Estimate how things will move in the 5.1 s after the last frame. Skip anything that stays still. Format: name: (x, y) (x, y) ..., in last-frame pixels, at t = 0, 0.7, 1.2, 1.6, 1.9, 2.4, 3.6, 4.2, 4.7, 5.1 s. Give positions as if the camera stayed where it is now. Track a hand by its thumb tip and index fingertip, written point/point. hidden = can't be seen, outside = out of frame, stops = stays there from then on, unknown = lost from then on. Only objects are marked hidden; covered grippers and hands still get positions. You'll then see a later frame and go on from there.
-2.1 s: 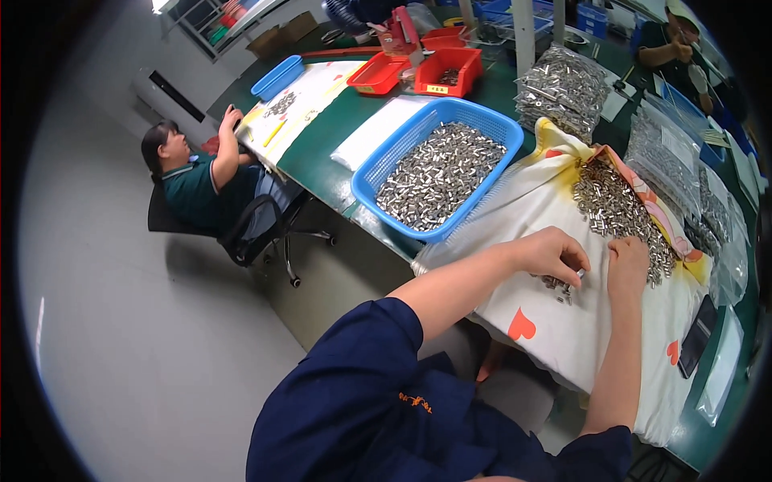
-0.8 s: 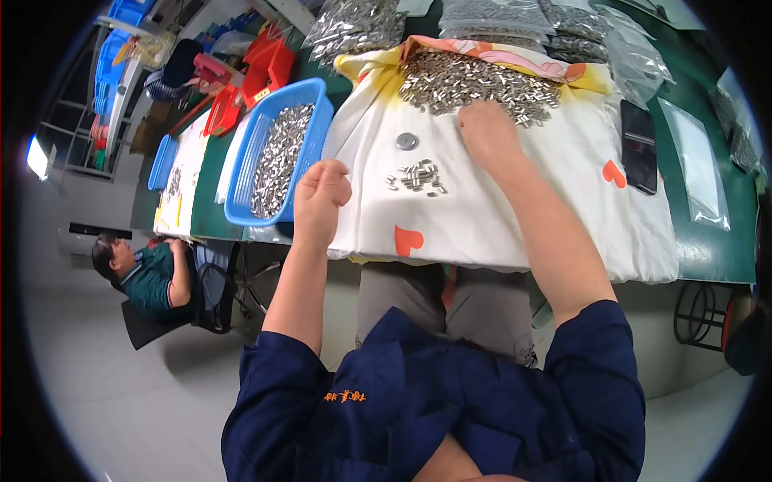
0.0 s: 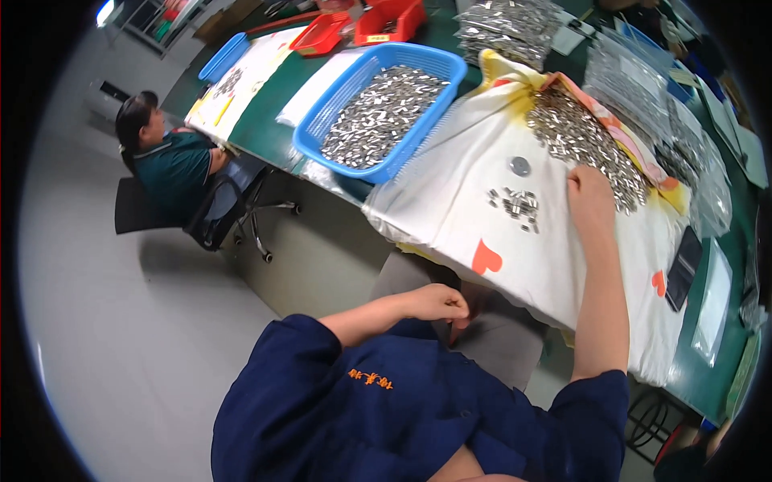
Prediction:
left hand: (464, 316)/(464, 315) (490, 296)/(491, 296) (490, 296)/(491, 295) (495, 297)/(497, 296) (480, 301)/(482, 299) (473, 321)/(477, 309) unknown
right hand: (573, 180)/(573, 179) (572, 176)/(570, 168) (570, 179)/(567, 171) (568, 172)/(568, 164) (566, 170)/(564, 165) (551, 162)/(550, 159) (566, 159)/(565, 152) (556, 158)/(554, 152) (564, 168)/(562, 161) (575, 171)/(573, 163)

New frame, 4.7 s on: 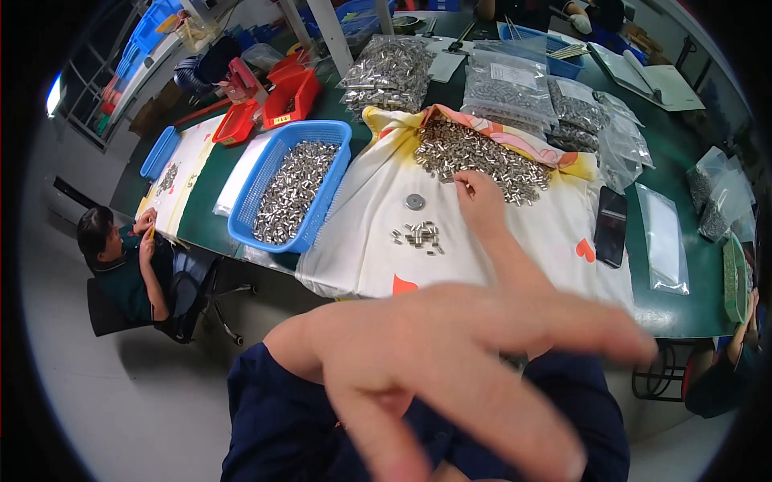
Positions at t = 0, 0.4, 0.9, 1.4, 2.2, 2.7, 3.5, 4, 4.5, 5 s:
round metal ring gauge: (415, 201) (415, 201) (414, 196) (428, 197) (433, 200) (436, 220) (434, 199) (436, 199) (433, 201) (435, 209)
small metal sleeve: hidden hidden hidden hidden hidden hidden (463, 190) (438, 199) (435, 202) (439, 210)
left hand: (412, 473)/(557, 449) (407, 192)/(413, 178) (411, 204)/(422, 194) (419, 201)/(432, 184) (429, 207)/(438, 192) (429, 226)/(444, 212) (431, 206)/(441, 190) (432, 207)/(440, 191) (430, 208)/(438, 192) (430, 215)/(439, 200)
right hand: (460, 182)/(457, 177) (470, 181)/(467, 174) (463, 188)/(458, 181) (442, 199)/(439, 195) (441, 206)/(444, 203) (474, 182)/(476, 182) (469, 194)/(470, 190) (446, 204)/(445, 198) (445, 205)/(445, 201) (443, 211)/(445, 210)

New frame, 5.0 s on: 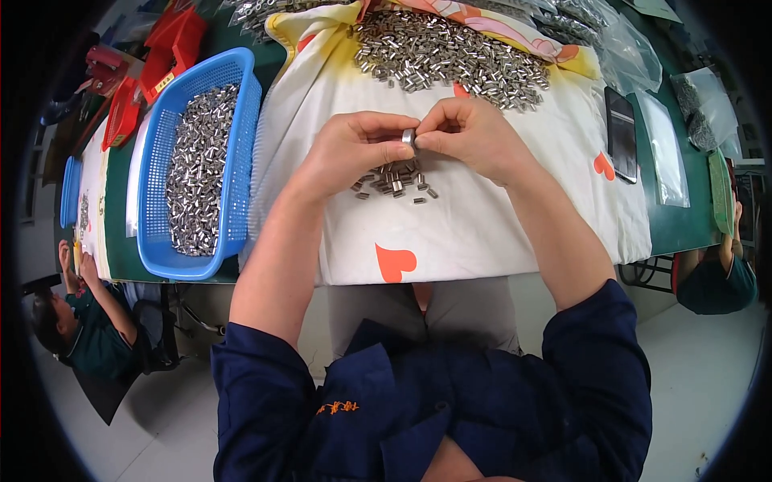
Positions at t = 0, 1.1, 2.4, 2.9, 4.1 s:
round metal ring gauge: (409, 140) (421, 152) (410, 134) (414, 135) (418, 141)
small metal sleeve: hidden (468, 100) (417, 136) hidden hidden
left hand: (405, 149)/(411, 124) (414, 165)/(425, 141) (408, 144)/(414, 120) (410, 143)/(417, 120) (411, 150)/(419, 127)
right hand: (422, 140)/(423, 137) (482, 100)/(483, 100) (432, 135)/(432, 126) (465, 99)/(466, 96) (482, 91)/(484, 91)

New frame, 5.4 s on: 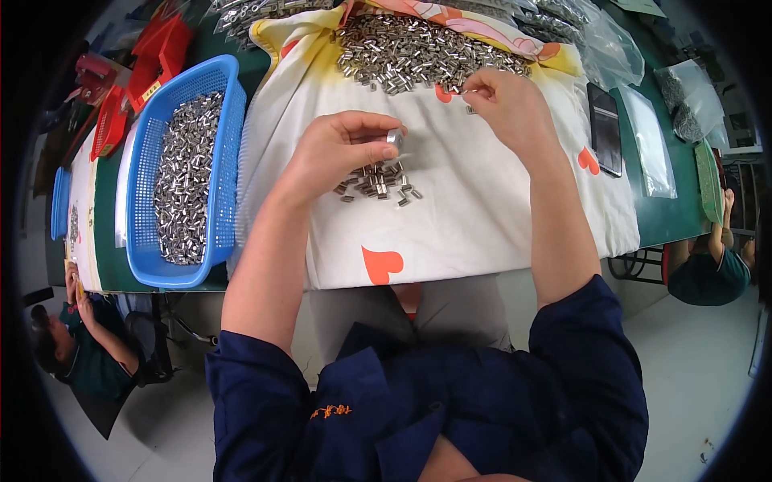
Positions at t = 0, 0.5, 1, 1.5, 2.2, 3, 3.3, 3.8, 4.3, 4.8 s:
round metal ring gauge: (394, 141) (395, 140) (395, 131) (392, 132) (403, 136) (381, 117) (377, 120) (389, 136) (391, 126) (377, 110)
left hand: (392, 148)/(397, 127) (390, 147)/(396, 125) (389, 141)/(394, 118) (390, 142)/(393, 120) (396, 148)/(404, 126) (377, 127)/(379, 104) (375, 130)/(377, 107) (385, 142)/(390, 122) (387, 139)/(393, 116) (377, 121)/(378, 99)
right hand: (464, 98)/(464, 92) (465, 110)/(462, 107) (413, 137)/(408, 125) (407, 138)/(411, 129) (408, 89)/(405, 88) (397, 117)/(395, 111) (396, 120)/(393, 117) (412, 112)/(407, 106) (412, 95)/(412, 92) (397, 114)/(391, 104)

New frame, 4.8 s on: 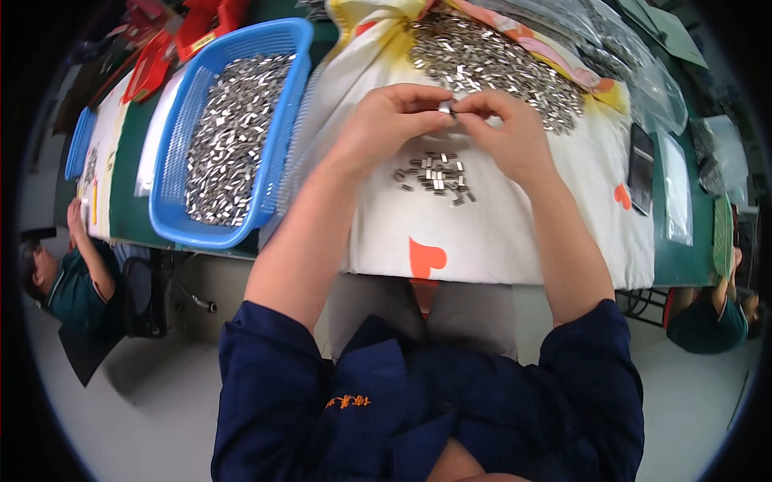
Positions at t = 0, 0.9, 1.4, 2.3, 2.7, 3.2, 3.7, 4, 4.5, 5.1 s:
round metal ring gauge: (446, 110) (464, 128) (459, 119) (449, 105) (451, 115) (447, 116) (458, 132) (454, 119) (451, 117) (450, 123)
small metal sleeve: hidden hidden hidden (470, 99) (457, 117) (453, 118) hidden hidden hidden hidden
left hand: (446, 119)/(448, 99) (463, 144)/(466, 123) (469, 142)/(471, 123) (446, 116)/(450, 95) (446, 123)/(453, 103) (446, 126)/(450, 106) (452, 144)/(461, 125) (451, 129)/(458, 109) (447, 126)/(451, 107) (448, 133)/(452, 115)
right hand: (466, 118)/(462, 107) (490, 106)/(489, 99) (492, 96)/(493, 88) (480, 106)/(476, 96) (470, 122)/(466, 115) (468, 123)/(467, 118) (472, 91)/(468, 87) (470, 98)/(467, 96) (468, 125)/(466, 119) (465, 130)/(468, 127)

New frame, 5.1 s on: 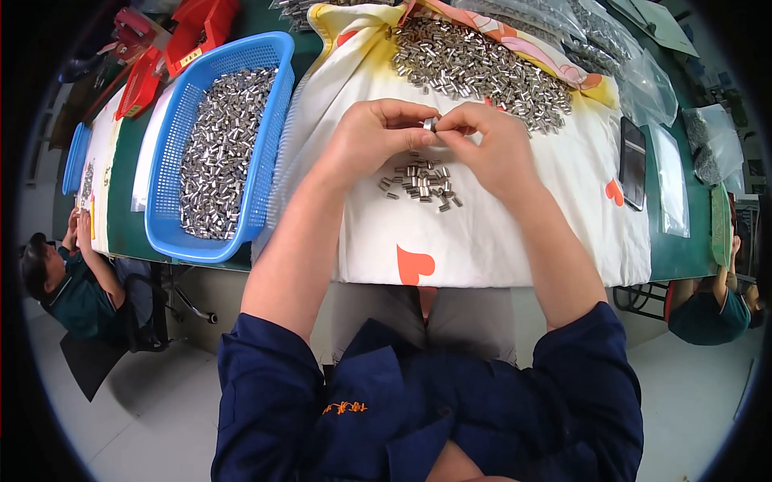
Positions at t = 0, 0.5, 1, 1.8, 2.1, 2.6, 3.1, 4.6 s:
round metal ring gauge: (431, 125) (439, 135) (441, 137) (430, 120) (437, 136) (434, 119) (433, 121) (420, 105)
small metal sleeve: hidden hidden hidden (436, 123) (443, 137) hidden hidden hidden
left hand: (429, 135)/(433, 117) (434, 144)/(441, 125) (435, 147)/(444, 127) (427, 130)/(430, 110) (432, 142)/(438, 123) (431, 130)/(435, 110) (429, 130)/(431, 110) (415, 105)/(421, 91)
right hand: (446, 132)/(449, 128) (445, 96)/(447, 93) (432, 89)/(435, 89) (448, 127)/(448, 121) (450, 135)/(452, 130) (463, 99)/(460, 95) (450, 128)/(450, 126) (448, 91)/(453, 87)

